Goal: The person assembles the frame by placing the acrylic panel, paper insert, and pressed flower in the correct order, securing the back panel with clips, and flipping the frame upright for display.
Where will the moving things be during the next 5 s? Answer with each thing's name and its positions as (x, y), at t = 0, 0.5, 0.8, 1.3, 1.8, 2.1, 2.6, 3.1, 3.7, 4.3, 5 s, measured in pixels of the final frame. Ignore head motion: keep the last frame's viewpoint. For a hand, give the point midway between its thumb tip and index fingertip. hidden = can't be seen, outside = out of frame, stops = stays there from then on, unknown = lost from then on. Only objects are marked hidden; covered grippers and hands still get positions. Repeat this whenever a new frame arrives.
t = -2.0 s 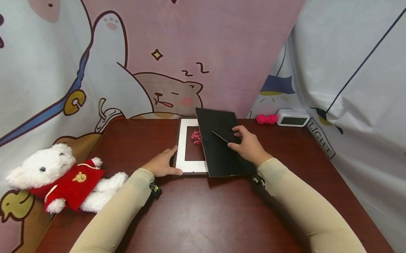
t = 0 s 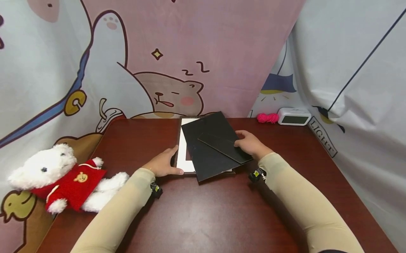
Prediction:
black backing panel with stand: (214, 145) (216, 143) (215, 140) (206, 137) (203, 139) stops
right hand: (240, 138) (242, 137) (242, 136) (235, 137) (230, 139) (230, 140) (229, 144) (222, 149) (211, 156) (201, 158) (201, 157)

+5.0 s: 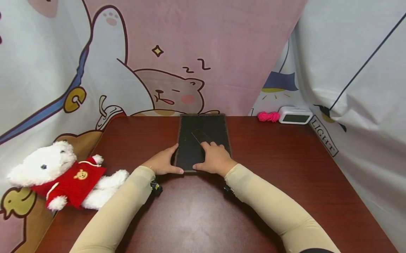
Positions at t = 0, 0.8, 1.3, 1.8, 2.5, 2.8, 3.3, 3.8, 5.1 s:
right hand: (202, 155) (202, 155) (202, 156) (210, 150) (229, 148) (231, 150) (232, 151) (233, 155) (233, 157)

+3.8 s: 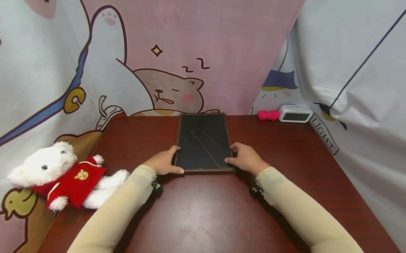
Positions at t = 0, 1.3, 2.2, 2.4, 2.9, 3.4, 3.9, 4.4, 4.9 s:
black backing panel with stand: (203, 141) (203, 141) (203, 141) (203, 141) (203, 141) (204, 144) (207, 153) stops
brown picture frame with white mat and pink flower: (203, 141) (203, 142) (203, 142) (203, 142) (203, 142) (204, 146) (207, 154) stops
right hand: (233, 154) (233, 156) (231, 157) (231, 157) (232, 159) (233, 163) (234, 165) (236, 136) (236, 136)

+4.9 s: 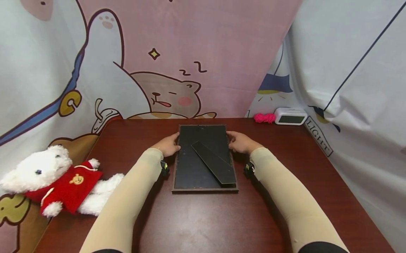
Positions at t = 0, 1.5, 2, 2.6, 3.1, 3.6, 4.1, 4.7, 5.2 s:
left hand: (184, 140) (185, 139) (185, 139) (200, 131) (204, 128) (204, 128) (203, 129) (203, 130) (196, 129)

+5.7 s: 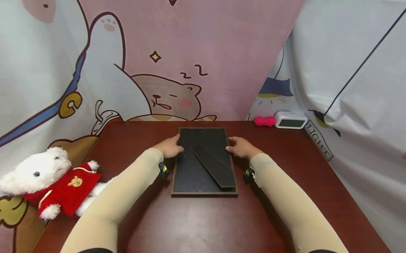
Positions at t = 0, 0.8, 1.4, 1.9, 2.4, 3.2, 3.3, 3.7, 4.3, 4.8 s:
black backing panel with stand: (204, 159) (204, 155) (202, 145) (198, 133) (195, 129) (194, 126) (195, 126) (197, 128) hidden hidden
brown picture frame with white mat and pink flower: (204, 160) (204, 157) (202, 146) (197, 133) (194, 128) (192, 124) (193, 124) (196, 121) (199, 126) (200, 127)
left hand: (185, 140) (182, 144) (175, 138) (171, 129) (170, 129) (175, 137) (176, 138) (183, 145) (195, 152) (202, 154)
right hand: (232, 143) (230, 148) (228, 143) (226, 134) (215, 139) (216, 144) (217, 144) (219, 147) (223, 148) (229, 136)

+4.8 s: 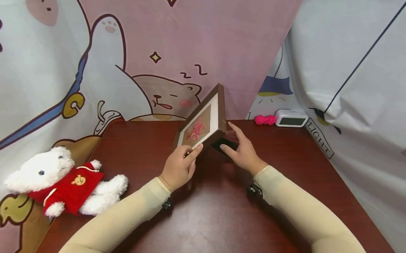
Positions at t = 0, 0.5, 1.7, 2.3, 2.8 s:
brown picture frame with white mat and pink flower: (200, 126) (206, 131) (208, 143) (205, 139) (203, 133)
left hand: (203, 153) (213, 163) (182, 136) (176, 136) (176, 133)
right hand: (229, 135) (235, 129) (249, 131) (242, 126) (239, 117)

